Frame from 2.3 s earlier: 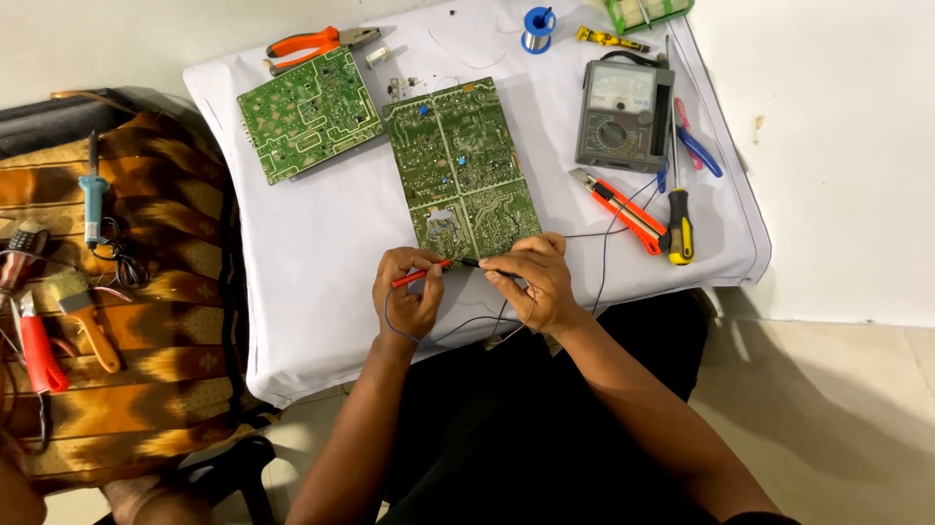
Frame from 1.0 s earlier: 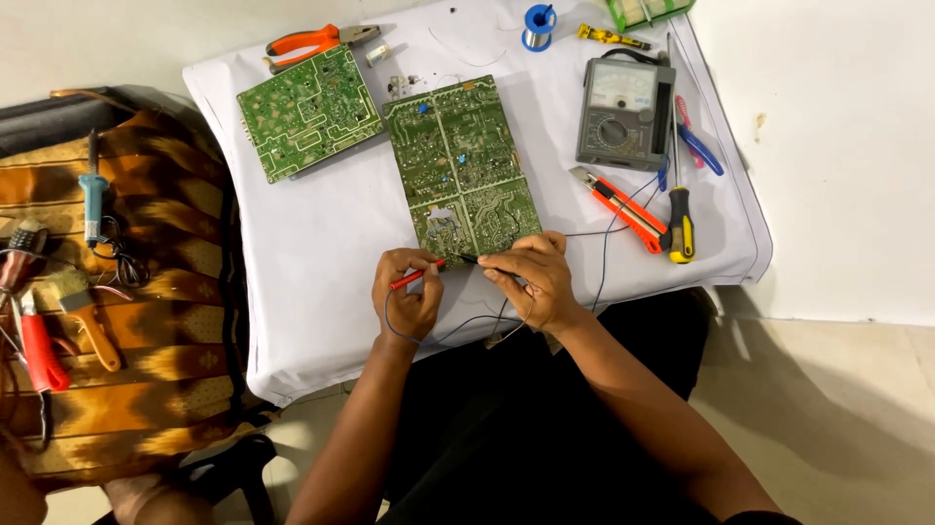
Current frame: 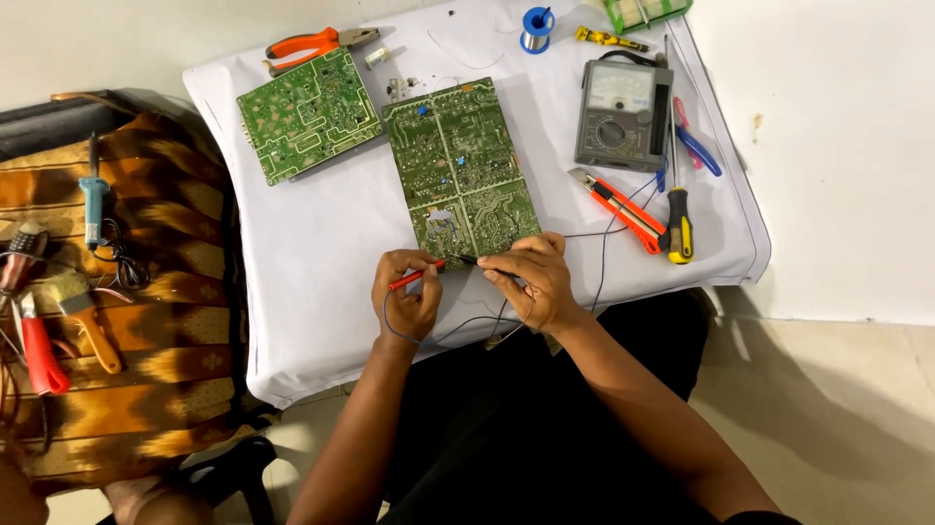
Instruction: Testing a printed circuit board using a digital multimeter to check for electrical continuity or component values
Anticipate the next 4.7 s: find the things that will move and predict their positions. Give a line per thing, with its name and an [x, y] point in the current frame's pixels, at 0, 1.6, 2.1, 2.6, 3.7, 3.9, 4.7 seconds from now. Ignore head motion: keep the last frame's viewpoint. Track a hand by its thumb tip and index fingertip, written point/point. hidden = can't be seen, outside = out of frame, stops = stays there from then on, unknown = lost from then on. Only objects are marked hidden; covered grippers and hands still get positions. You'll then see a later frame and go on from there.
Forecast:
red multimeter probe: [416, 276] hidden hidden [411, 267] [418, 262] [418, 263] [441, 280]
black multimeter probe: [488, 265] hidden hidden [518, 271] [531, 275] [531, 272] [555, 262]

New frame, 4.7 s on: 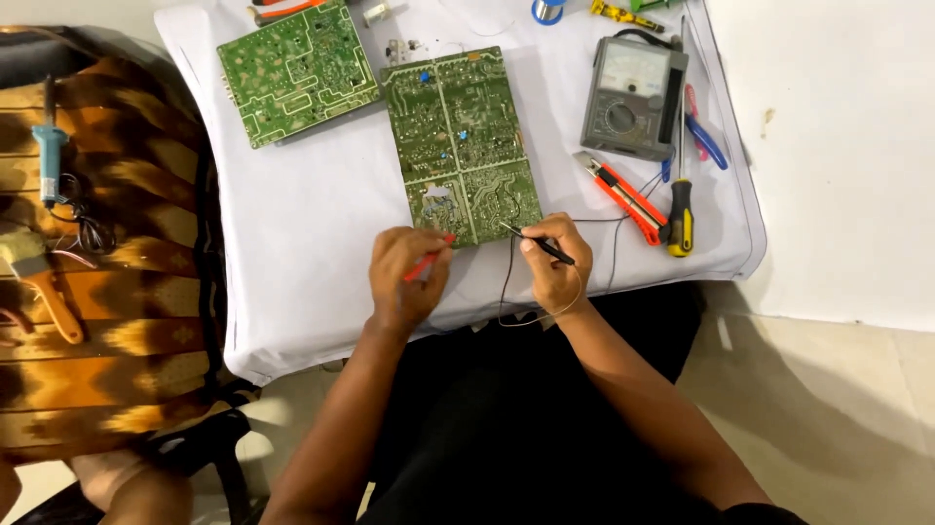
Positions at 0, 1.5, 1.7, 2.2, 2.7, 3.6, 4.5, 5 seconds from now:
red multimeter probe: [428, 260] [442, 250] [442, 249] [442, 249] [443, 248] stops
black multimeter probe: [546, 246] [523, 243] stops
left hand: [452, 247]/[447, 244] [464, 239]/[461, 234] [464, 238]/[461, 233] [464, 238]/[461, 234] [463, 237]/[460, 232] [462, 238]/[461, 228] stops
right hand: [526, 238]/[526, 235] [505, 238]/[501, 231] [505, 237]/[501, 230] [504, 238]/[499, 233] [505, 239]/[501, 236] [504, 236]/[500, 229] stops

